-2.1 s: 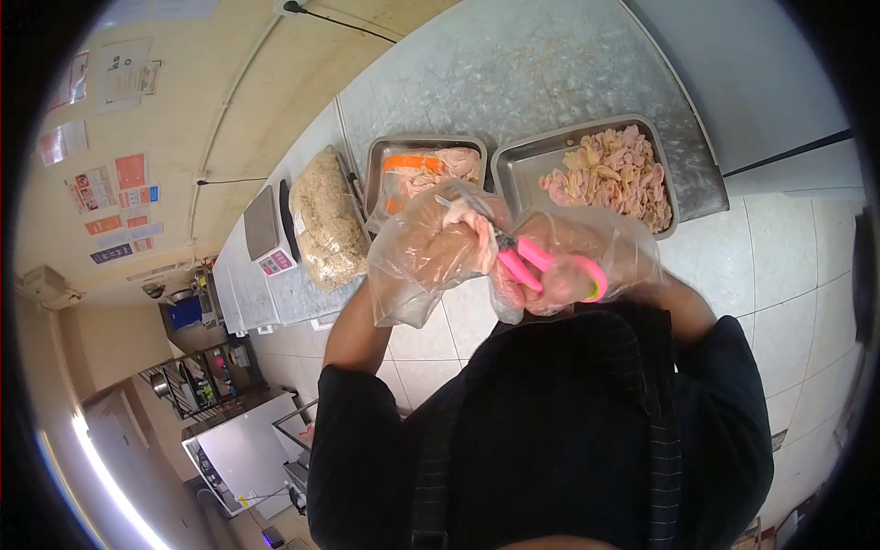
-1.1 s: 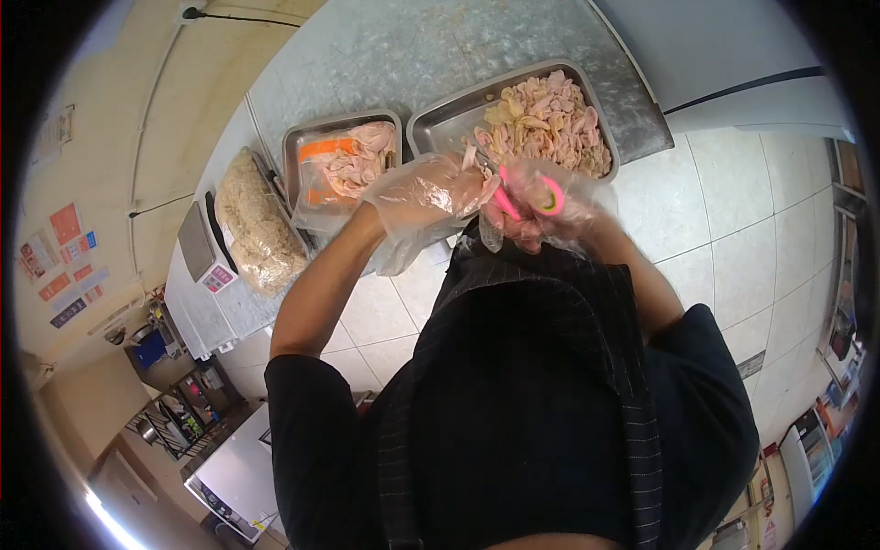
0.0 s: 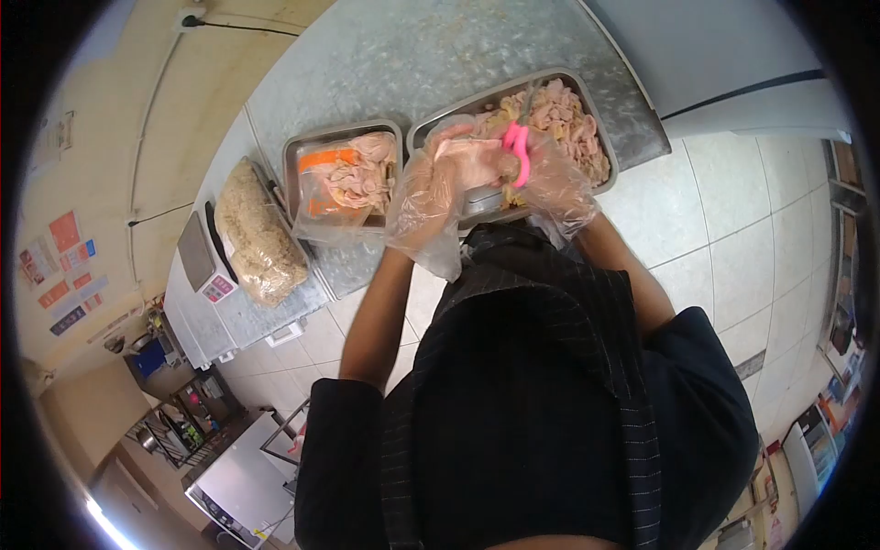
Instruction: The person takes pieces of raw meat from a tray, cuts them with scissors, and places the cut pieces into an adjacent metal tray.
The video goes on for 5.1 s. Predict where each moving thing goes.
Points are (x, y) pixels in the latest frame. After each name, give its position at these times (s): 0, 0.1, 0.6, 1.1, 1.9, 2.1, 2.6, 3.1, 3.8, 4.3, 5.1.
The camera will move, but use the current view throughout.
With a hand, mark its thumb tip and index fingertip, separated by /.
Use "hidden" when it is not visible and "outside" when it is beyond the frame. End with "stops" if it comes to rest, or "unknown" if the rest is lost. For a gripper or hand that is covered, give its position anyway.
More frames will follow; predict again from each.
pink-handled scissors: (517, 137) (523, 130) (472, 150) (599, 113) (554, 113) (552, 116) (440, 160) (493, 149) (341, 135) (355, 149) (333, 160)
small piece of raw chicken skin: (469, 158) (473, 155) (450, 160) hidden hidden hidden hidden hidden hidden hidden hidden
large piece of raw chicken skin: hidden hidden hidden hidden (363, 157) (363, 157) (363, 157) (349, 142) (349, 178) (342, 182) (316, 180)
left hand: (464, 158)/(475, 137) (437, 158)/(444, 146) (442, 174)/(436, 152) (500, 152)/(481, 133) (350, 193)/(340, 191) (309, 204)/(309, 197) (372, 183)/(371, 173) (349, 143)/(343, 136) (343, 186)/(347, 173) (318, 189)/(323, 171) (304, 178)/(316, 167)
right hand: (488, 170)/(487, 155) (493, 162)/(496, 140) (465, 159)/(480, 150) (575, 117)/(587, 100) (534, 130)/(540, 111) (520, 131)/(527, 111) (426, 192)/(429, 169) (470, 176)/(476, 150) (334, 169)/(336, 151) (355, 171)/(362, 159) (322, 188)/(325, 173)

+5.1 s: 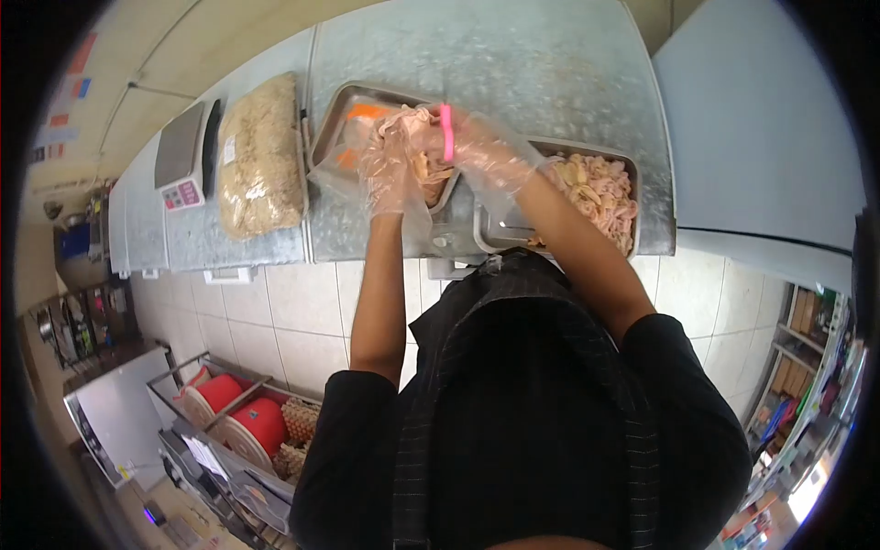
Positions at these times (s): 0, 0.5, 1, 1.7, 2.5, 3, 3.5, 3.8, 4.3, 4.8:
pink-handled scissors: (445, 121) (559, 123) (562, 154) (634, 152) (556, 163) (574, 174) (521, 129) (621, 148) (554, 210) (571, 209)
large piece of raw chicken skin: (415, 129) (488, 136) (516, 148) (503, 198) (514, 187) (500, 197) (513, 177) (533, 162) (549, 175) (539, 167)
left hand: (399, 120)/(409, 117) (442, 127)/(454, 131) (486, 159)/(490, 145) (474, 198)/(482, 192) (480, 148)/(497, 147) (444, 144)/(473, 143) (510, 181)/(511, 161) (541, 150)/(528, 163) (558, 162)/(548, 138) (535, 176)/(530, 154)
right hand: (424, 140)/(422, 129) (521, 121)/(522, 109) (540, 158)/(532, 150) (594, 153)/(597, 147) (523, 186)/(522, 179) (549, 191)/(553, 184) (506, 158)/(512, 145) (588, 159)/(591, 146) (543, 250)/(527, 228) (569, 237)/(547, 237)

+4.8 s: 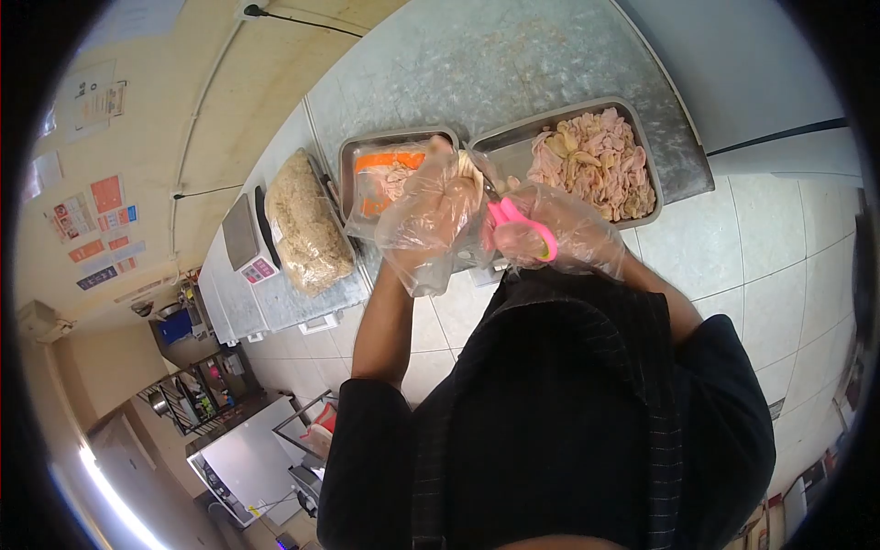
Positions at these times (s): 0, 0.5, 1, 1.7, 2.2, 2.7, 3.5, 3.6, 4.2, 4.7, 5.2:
pink-handled scissors: (500, 209) (534, 207) (621, 144) (529, 172) (563, 139) (543, 145) (558, 127) (520, 153) (545, 201) (520, 229) (501, 212)
large piece of raw chicken skin: (466, 177) (500, 189) (507, 183) (490, 176) (506, 179) (491, 195) (501, 198) (503, 203) (461, 188) (470, 168) (474, 179)
left hand: (463, 189)/(465, 164) (496, 217)/(508, 191) (518, 199)/(507, 169) (489, 171)/(482, 147) (478, 197)/(478, 170) (465, 189)/(448, 155) (487, 179)/(499, 183) (485, 175)/(497, 178) (467, 164)/(460, 157) (461, 143)/(451, 143) (468, 161)/(461, 133)
right hand: (492, 243)/(495, 242) (542, 204)/(528, 252) (618, 117)/(591, 152) (503, 196)/(512, 184) (528, 164)/(529, 155) (508, 177)/(512, 163) (525, 144)/(529, 125) (499, 175)/(501, 164) (524, 227)/(526, 217) (510, 269)/(508, 253) (487, 263)/(486, 236)

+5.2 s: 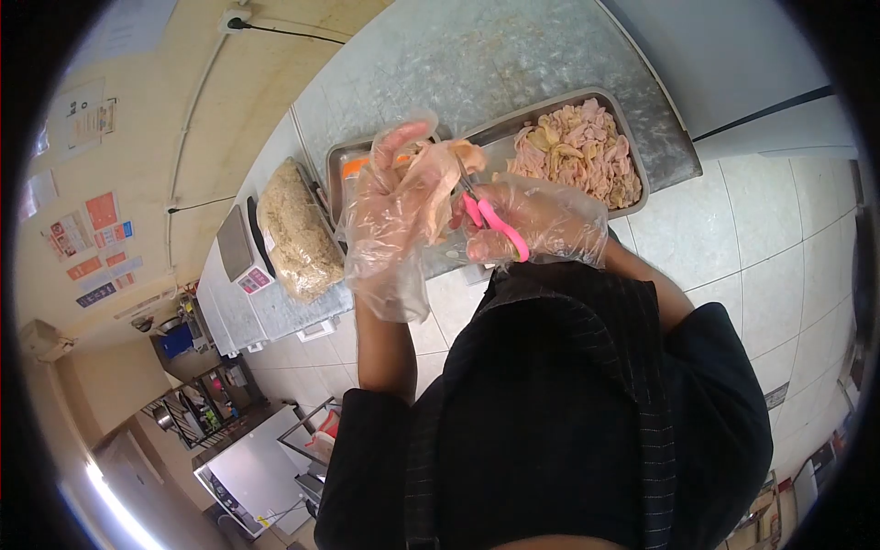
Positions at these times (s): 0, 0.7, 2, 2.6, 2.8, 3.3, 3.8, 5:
pink-handled scissors: (477, 208) (471, 217) (488, 238) (485, 194) (487, 195) (509, 133) (518, 167) (456, 228)
large piece of raw chicken skin: (444, 176) (436, 186) (454, 154) (443, 165) (444, 175) (433, 167) (433, 195) (416, 184)
left hand: (436, 158)/(431, 132) (440, 203)/(439, 177) (458, 128)/(425, 100) (435, 158)/(391, 134) (430, 166)/(390, 143) (432, 191)/(386, 154) (392, 182)/(386, 177) (410, 201)/(399, 193)
right hand: (465, 259)/(465, 232) (460, 261)/(481, 249) (482, 261)/(478, 270) (465, 233)/(481, 225) (467, 238)/(484, 226) (461, 160)/(468, 160) (488, 190)/(496, 182) (439, 264)/(446, 257)

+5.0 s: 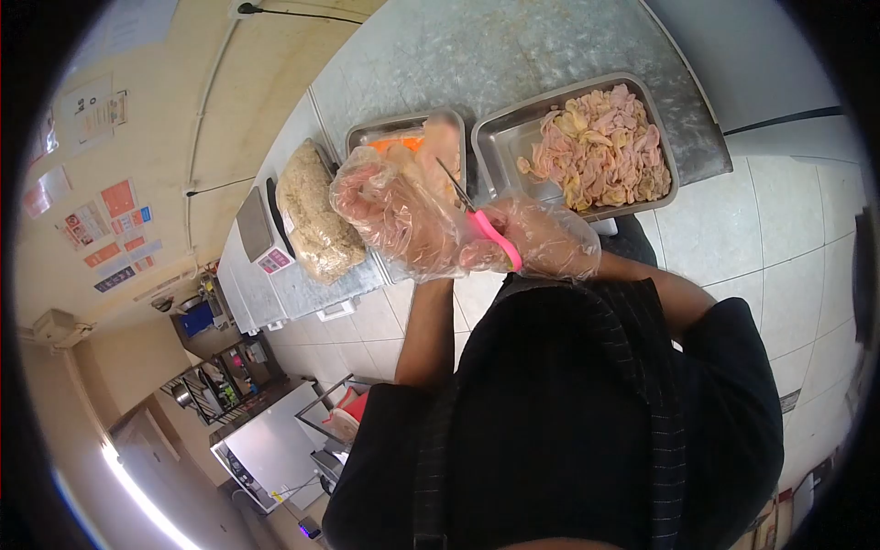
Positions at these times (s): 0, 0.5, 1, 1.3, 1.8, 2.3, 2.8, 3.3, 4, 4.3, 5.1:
pink-handled scissors: (478, 220) (481, 206) (482, 220) (482, 209) (486, 189) (500, 149) (503, 247) (481, 216) (478, 234) (485, 220) (499, 234)
large piece of raw chicken skin: (437, 170) (438, 176) (442, 175) (441, 186) (447, 184) (460, 190) (437, 170) (442, 175) (435, 197) (443, 187) (429, 178)
left hand: (430, 188)/(420, 179) (418, 196)/(407, 187) (413, 189)/(399, 180) (416, 215)/(402, 205) (419, 217)/(402, 213) (468, 201)/(452, 154) (447, 160)/(428, 124) (452, 183)/(420, 124) (436, 209)/(461, 178) (458, 213)/(452, 199) (406, 199)/(412, 162)
right hand: (460, 258)/(468, 249) (460, 245)/(484, 252) (468, 240)/(488, 274) (466, 241)/(477, 253) (462, 223)/(473, 228) (477, 177)/(465, 167) (491, 268)/(492, 261) (468, 246)/(475, 258) (469, 287)/(491, 268) (482, 273)/(499, 263) (493, 271)/(500, 281)

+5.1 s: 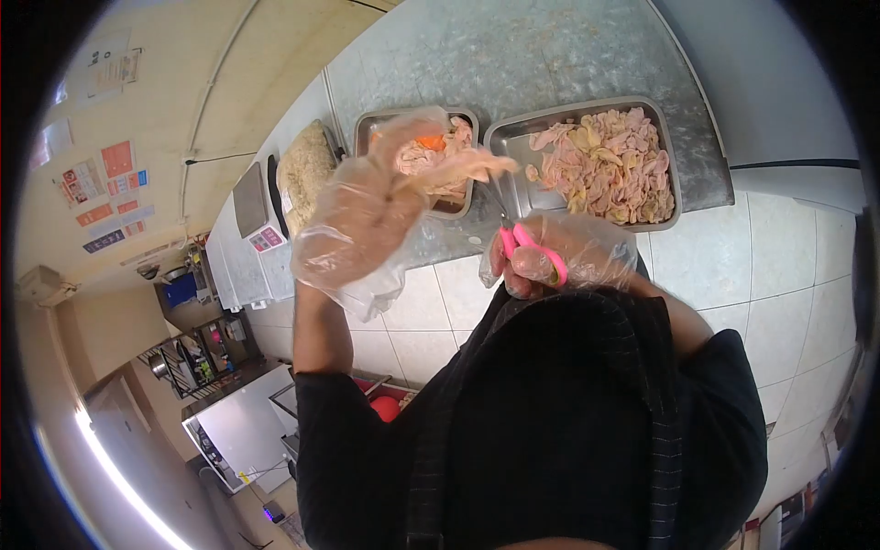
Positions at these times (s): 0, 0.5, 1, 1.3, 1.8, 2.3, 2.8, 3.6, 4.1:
pink-handled scissors: (513, 238) (481, 232) (473, 247) (482, 228) (519, 212) (620, 155) (622, 179) (676, 179) (683, 178)
large piece of raw chicken skin: (450, 173) (445, 206) (443, 212) (450, 191) (492, 191) (543, 205) hidden hidden hidden
left hand: (425, 191)/(434, 155) (438, 218)/(435, 122) (445, 218)/(439, 174) (454, 230)/(448, 213) (493, 218)/(497, 205) (541, 229)/(540, 214) (548, 165)/(506, 120) (584, 168)/(563, 132) (460, 128)/(454, 125)
right hand: (505, 273)/(507, 284) (481, 278)/(469, 273) (463, 293)/(468, 271) (474, 252)/(480, 278) (532, 205)/(514, 260) (640, 140)/(604, 167) (599, 180)/(603, 175) (652, 161)/(665, 156) (662, 160)/(681, 154)

